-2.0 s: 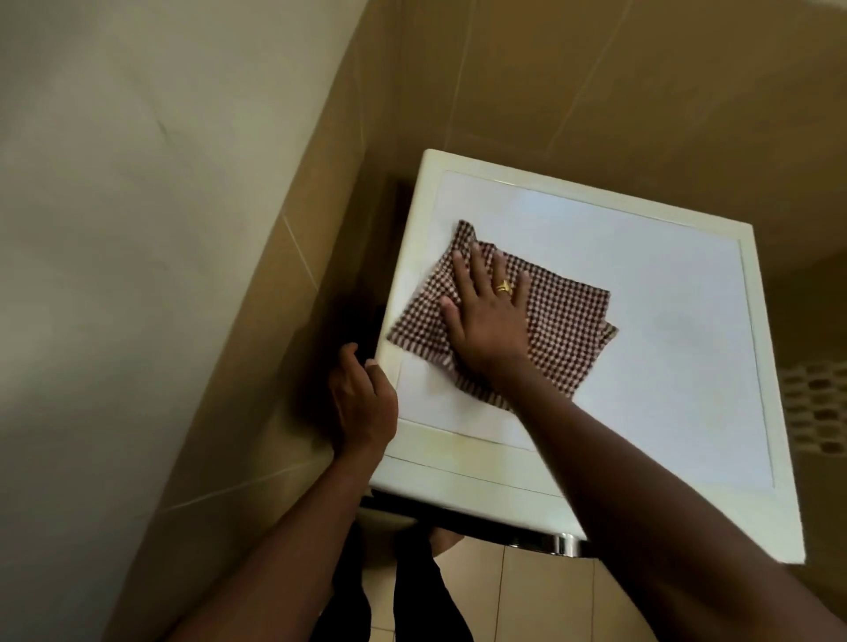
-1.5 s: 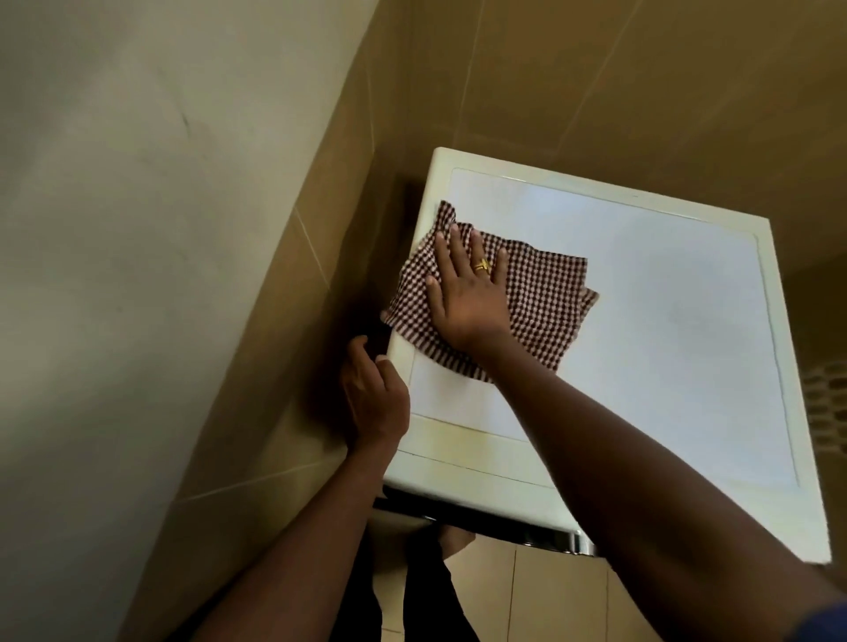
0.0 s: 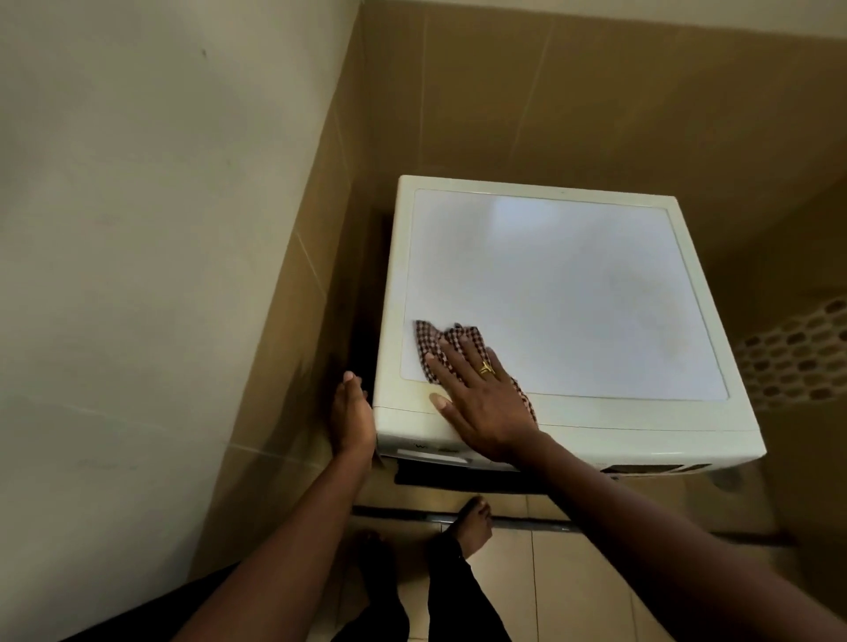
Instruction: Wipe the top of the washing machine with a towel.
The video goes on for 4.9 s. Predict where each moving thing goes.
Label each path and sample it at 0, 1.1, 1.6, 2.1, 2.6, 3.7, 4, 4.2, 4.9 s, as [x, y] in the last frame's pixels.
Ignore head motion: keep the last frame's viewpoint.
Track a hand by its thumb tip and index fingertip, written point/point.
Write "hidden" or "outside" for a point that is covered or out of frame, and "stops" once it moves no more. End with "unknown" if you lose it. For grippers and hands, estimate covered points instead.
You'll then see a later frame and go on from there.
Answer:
red and white checkered towel: [463, 357] [405, 304] [478, 375] [417, 371] [413, 386] [661, 403] [742, 400] [674, 380] [685, 261]
left hand: [346, 374]/[363, 377] [369, 387]/[359, 369] [367, 355]/[359, 351] [383, 344]/[388, 358] [371, 343]/[404, 363] [562, 382]/[547, 341] [624, 381]/[615, 344] [614, 352]/[614, 325] [577, 284]/[593, 266]
right hand: [440, 396]/[434, 355] [390, 326]/[378, 303] [467, 411]/[455, 378] [386, 406]/[386, 362] [389, 416]/[385, 376] [639, 414]/[656, 375] [720, 410]/[724, 384] [665, 405]/[661, 372] [669, 278]/[672, 255]

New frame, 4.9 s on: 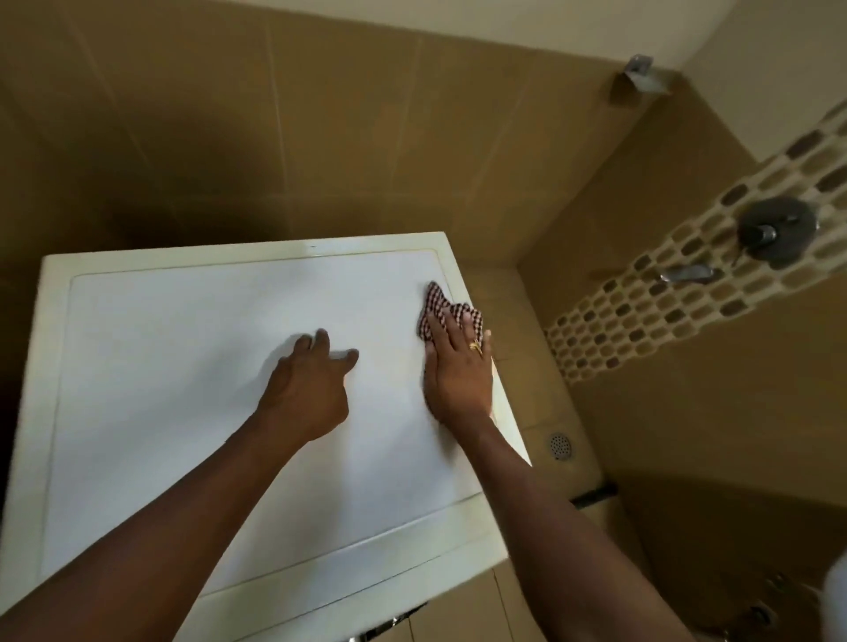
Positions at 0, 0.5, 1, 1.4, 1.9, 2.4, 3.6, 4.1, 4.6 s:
red and white checkered towel: [450, 320] [389, 252] [237, 293] [177, 438] [50, 375] [49, 314] [184, 619] [437, 547] [495, 484]
left hand: [331, 379]/[352, 344] [320, 382]/[352, 343] [179, 411]/[201, 367] [35, 471]/[6, 432] [20, 474]/outside [15, 464]/outside outside outside/[240, 578] [397, 575]/[391, 524]
right hand: [437, 345]/[438, 313] [373, 276]/[370, 244] [253, 322]/[229, 294] [210, 473]/[161, 446] [88, 410]/[38, 383] [54, 349]/[31, 313] outside/[172, 623] [418, 579]/[420, 526] [482, 503]/[473, 463]

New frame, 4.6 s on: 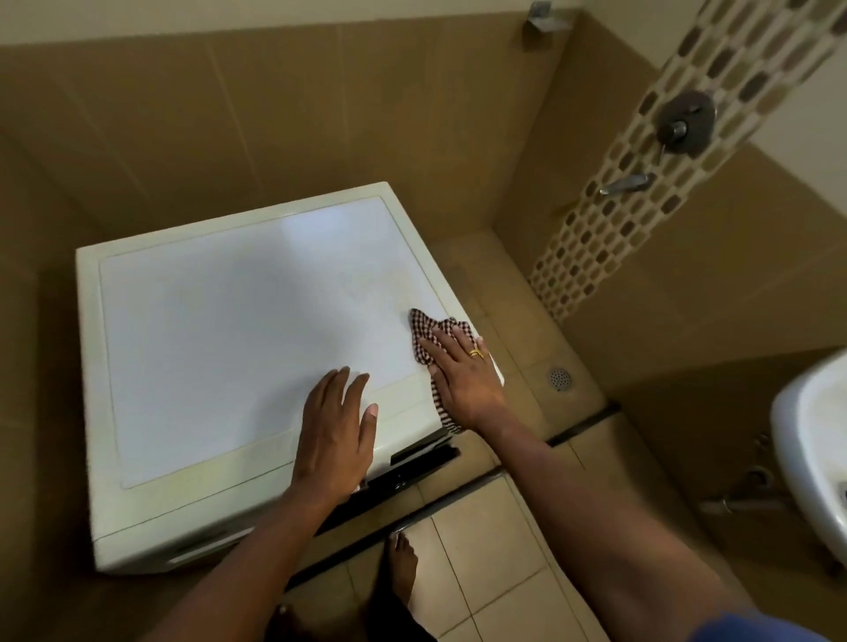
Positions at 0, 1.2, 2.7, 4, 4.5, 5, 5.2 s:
red and white checkered towel: [445, 351] [565, 443] [606, 241] [710, 110] [689, 109] [686, 126] [698, 123]
left hand: [367, 406]/[360, 379] [547, 427]/[539, 403] [630, 170]/[627, 167] [674, 56]/[627, 59] [692, 55]/[689, 49] [680, 64]/[706, 17] [686, 87]/outside
right hand: [435, 365]/[426, 340] [632, 347]/[584, 356] [688, 194]/[682, 174] [811, 49]/[787, 56] [699, 60]/[710, 47] [707, 69]/[726, 4] [730, 39]/[726, 7]

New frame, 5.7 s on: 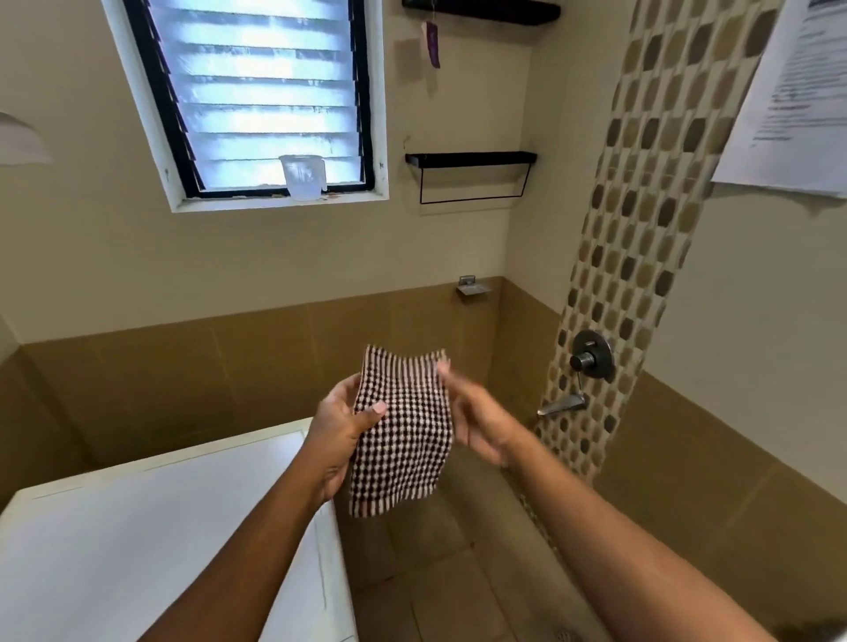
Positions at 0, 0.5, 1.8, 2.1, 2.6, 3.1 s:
red and white checkered towel: [400, 430] [397, 443] [452, 419] [488, 364] [473, 215] [456, 146]
left hand: [384, 408]/[372, 381] [376, 426]/[376, 377] [428, 416]/[423, 397] [472, 353]/[471, 348] [454, 214]/[451, 202] [437, 141]/[432, 129]
right hand: [433, 373]/[418, 386] [423, 421]/[424, 376] [481, 404]/[480, 397] [496, 370]/[502, 351] [493, 218]/[494, 210] [472, 132]/[475, 131]

